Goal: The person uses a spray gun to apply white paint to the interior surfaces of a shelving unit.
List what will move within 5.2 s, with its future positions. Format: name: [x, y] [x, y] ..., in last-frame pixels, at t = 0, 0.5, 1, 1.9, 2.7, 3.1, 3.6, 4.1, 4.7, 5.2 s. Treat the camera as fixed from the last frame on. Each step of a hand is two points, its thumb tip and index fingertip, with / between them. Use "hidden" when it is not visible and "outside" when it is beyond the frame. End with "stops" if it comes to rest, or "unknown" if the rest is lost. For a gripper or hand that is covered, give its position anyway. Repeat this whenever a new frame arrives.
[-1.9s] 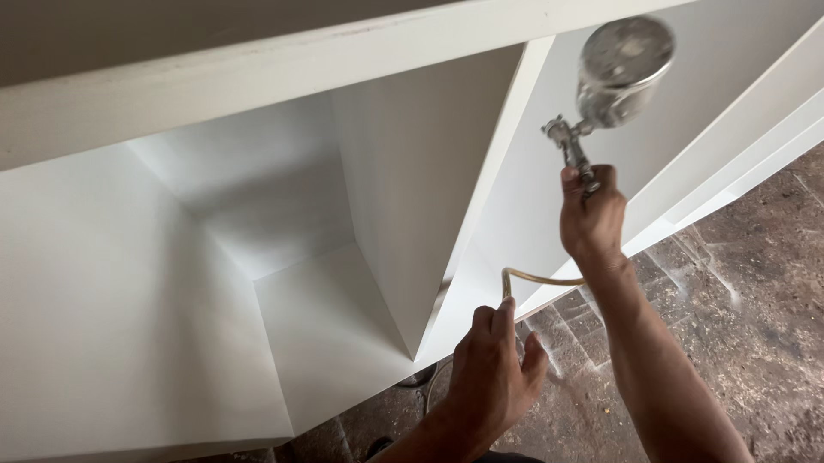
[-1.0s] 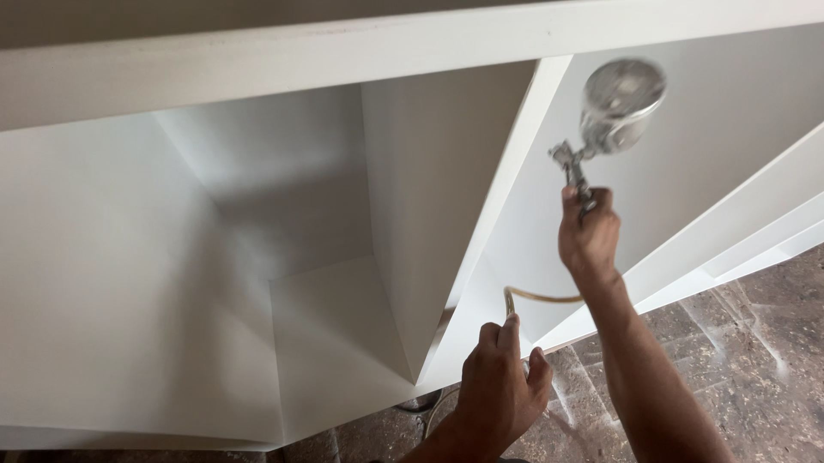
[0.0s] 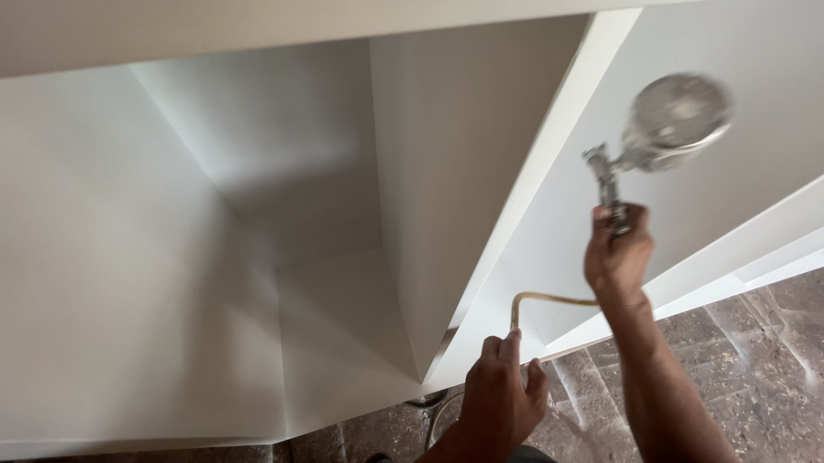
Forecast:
metal spray gun with paint cup: [641, 154] [572, 202] [537, 226] [612, 178] outside outside outside outside outside outside
yellow air hose: [521, 297] [526, 338] [509, 350] [538, 323] [653, 286] [685, 309] [713, 330] [718, 343] [669, 328] [753, 395]
left hand: [539, 368]/[516, 339] [545, 375]/[519, 353] [529, 380]/[504, 357] [558, 367]/[536, 328] [638, 413]/[612, 340] [662, 433]/[640, 356] [675, 454]/[652, 374] outside/[661, 382] outside/[655, 391] outside/[710, 444]
right hand: [603, 207]/[613, 214] [555, 243]/[564, 249] [518, 264]/[530, 267] [587, 226]/[594, 234] outside outside outside outside outside outside

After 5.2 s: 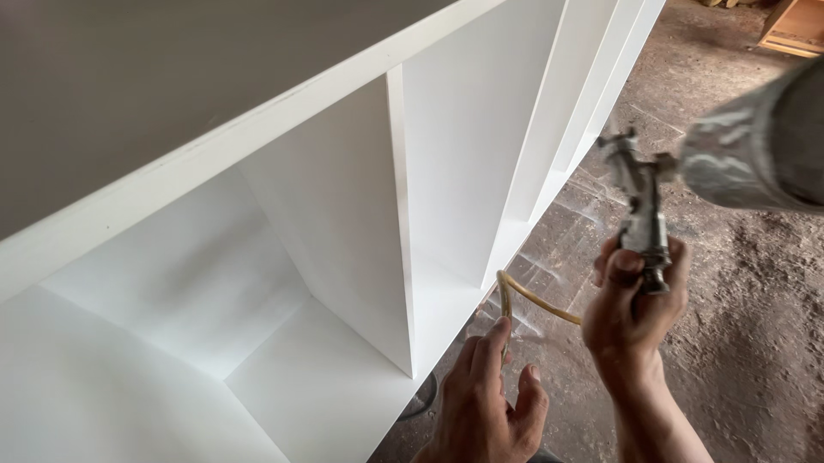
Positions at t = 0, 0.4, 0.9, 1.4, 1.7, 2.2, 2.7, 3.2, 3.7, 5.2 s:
metal spray gun with paint cup: [676, 174] [608, 149] [655, 152] [562, 128] [658, 189] [577, 128] [555, 134] [513, 142] [480, 158] [456, 178]
yellow air hose: [505, 279] [506, 288] [498, 279] [473, 271] [502, 288] [474, 268] [465, 268] [457, 279] [465, 305] [444, 309]
left hand: [536, 376]/[510, 326] [527, 372]/[497, 328] [521, 372]/[491, 327] [507, 359]/[475, 313] [525, 365]/[496, 322] [509, 359]/[475, 313] [508, 358]/[472, 312] [502, 362]/[467, 317] [503, 364]/[468, 322] [480, 362]/[456, 342]
right hand: [637, 250]/[633, 235] [589, 240]/[598, 228] [624, 220]/[627, 213] [541, 207]/[549, 208] [623, 273]/[626, 248] [556, 212]/[561, 207] [538, 213]/[543, 210] [499, 214]/[510, 212] [478, 220]/[490, 227] [453, 230]/[468, 234]

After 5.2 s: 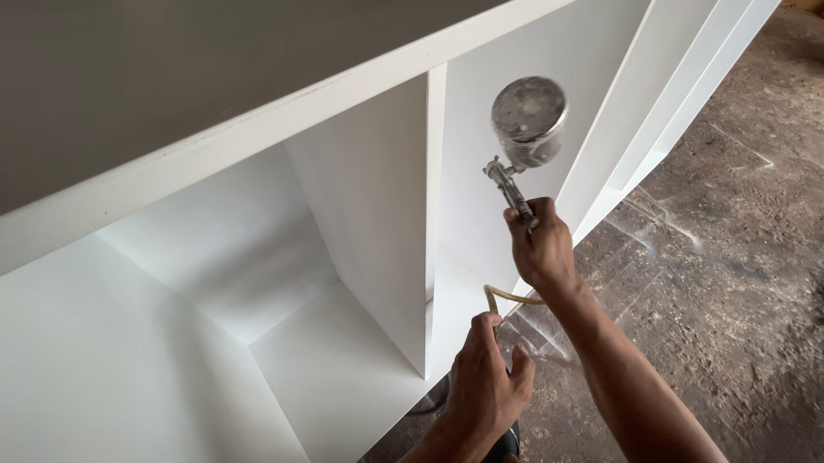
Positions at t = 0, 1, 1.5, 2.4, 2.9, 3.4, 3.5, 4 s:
metal spray gun with paint cup: [521, 154] [503, 166] [492, 179] [663, 161] [673, 163] [518, 279] [507, 293] [680, 350]
yellow air hose: [491, 291] [464, 290] [471, 306] [538, 308] [556, 324] [533, 386] [534, 398] [495, 449]
left hand: [522, 349]/[499, 326] [502, 351]/[479, 331] [505, 353]/[483, 334] [533, 364]/[515, 345] [549, 375]/[529, 358] [537, 411]/[514, 395] [536, 417]/[512, 397] [567, 448]/[556, 428]
right hand: [511, 210]/[526, 217] [487, 216]/[505, 217] [481, 226]/[499, 230] [638, 228]/[654, 230] [656, 228]/[667, 234] [534, 319]/[547, 316] [522, 333]/[531, 324] [619, 377]/[622, 372]

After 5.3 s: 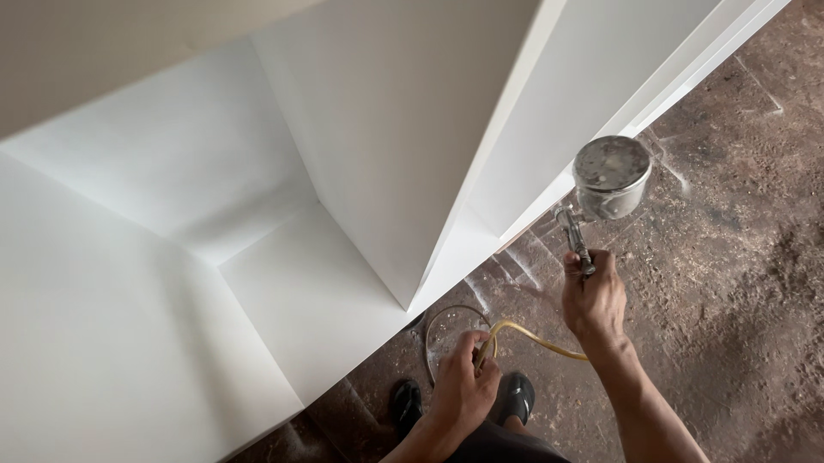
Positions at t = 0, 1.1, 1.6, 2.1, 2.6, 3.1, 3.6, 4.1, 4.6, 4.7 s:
metal spray gun with paint cup: [595, 208] [660, 286] [742, 286] [602, 167] [510, 142] [483, 150] [509, 145] [486, 152] [494, 150] [496, 151]
yellow air hose: [505, 325] [515, 358] [536, 313] [484, 287] [490, 300] [561, 291] [635, 246] [591, 240] [606, 223] [609, 219]
left hand: [492, 361]/[485, 339] [487, 373]/[480, 361] [580, 348]/[559, 361] [614, 289]/[618, 267] [571, 220]/[571, 219] [576, 211]/[566, 213] [585, 199]/[573, 198] [593, 197]/[570, 184] stops
right hand: [573, 256]/[586, 265] [650, 335]/[631, 329] [780, 306]/[721, 271] [647, 199]/[591, 188] [555, 170]/[513, 190] [568, 152]/[520, 187] [586, 146]/[553, 188] [553, 180]/[524, 185] [561, 177]/[531, 182] [564, 179]/[537, 185]

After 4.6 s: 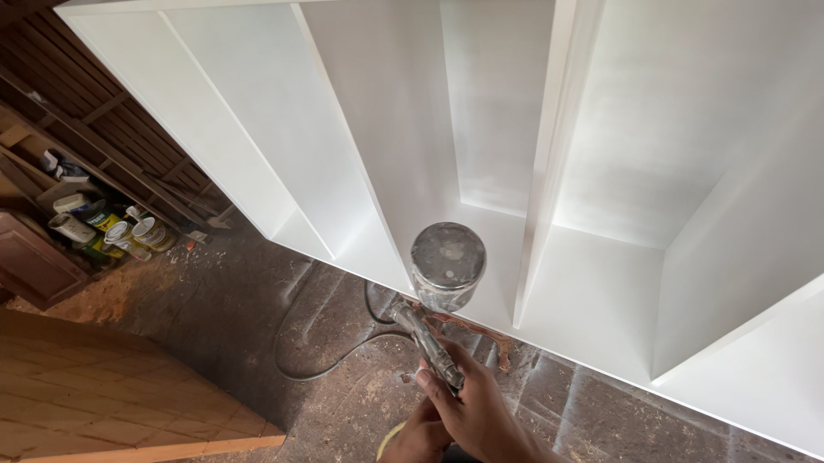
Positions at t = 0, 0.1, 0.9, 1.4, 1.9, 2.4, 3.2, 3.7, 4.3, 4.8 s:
metal spray gun with paint cup: [435, 302] [430, 303] [440, 307] [443, 310] [479, 302] [496, 274] [442, 294] [729, 354] [609, 233] [428, 302]
yellow air hose: [389, 435] [391, 435] [400, 428] [400, 438] [422, 436] [431, 417] [380, 417] [434, 383] [374, 355] [381, 425]
left hand: [471, 437]/[477, 411] [469, 438]/[475, 412] [471, 440]/[475, 412] [476, 444]/[480, 417] [471, 444]/[476, 411] [469, 439]/[456, 386] [470, 451]/[480, 410] [411, 383]/[407, 391] [355, 391]/[344, 338] [558, 430]/[586, 376]
right hand: [424, 375]/[425, 352] [419, 377]/[420, 357] [427, 377]/[430, 357] [428, 382]/[430, 360] [462, 376]/[462, 358] [485, 345]/[487, 328] [423, 366]/[413, 340] [702, 443]/[685, 403] [591, 288]/[594, 266] [469, 381]/[458, 347]

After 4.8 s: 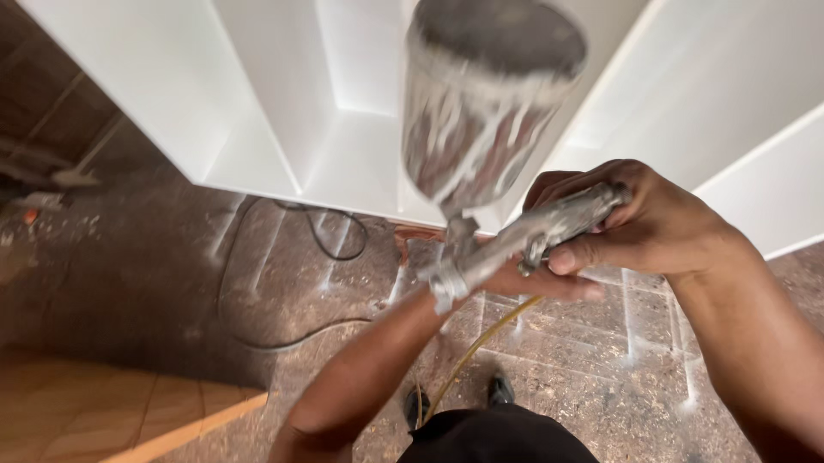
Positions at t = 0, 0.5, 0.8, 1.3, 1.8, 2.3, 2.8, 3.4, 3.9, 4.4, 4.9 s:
metal spray gun with paint cup: [483, 206] [635, 132] [671, 215] [761, 222] [702, 235] [656, 223] [644, 217] outside [711, 32] [584, 145] [533, 195]
yellow air hose: [470, 350] [441, 298] [399, 249] [499, 309] [481, 332] [428, 328] [403, 313] [472, 329] [504, 271] [510, 297] [428, 325]
left hand: [595, 304]/[595, 253] [529, 145]/[496, 128] [540, 190]/[528, 183] [679, 372]/[648, 312] [636, 346]/[643, 343] [580, 331]/[584, 337] [554, 323]/[563, 323] [434, 352]/[432, 358] [453, 297]/[451, 295] [488, 310]/[482, 312] [497, 305]/[496, 306]
right hand: [558, 268]/[531, 242] [628, 209]/[630, 202] [545, 272]/[560, 226] [706, 245]/[704, 212] [669, 278]/[645, 277] [607, 272]/[599, 264] [638, 273]/[591, 251] outside/[763, 125] [726, 105]/[678, 99] [588, 196]/[588, 196] [538, 230]/[545, 233]

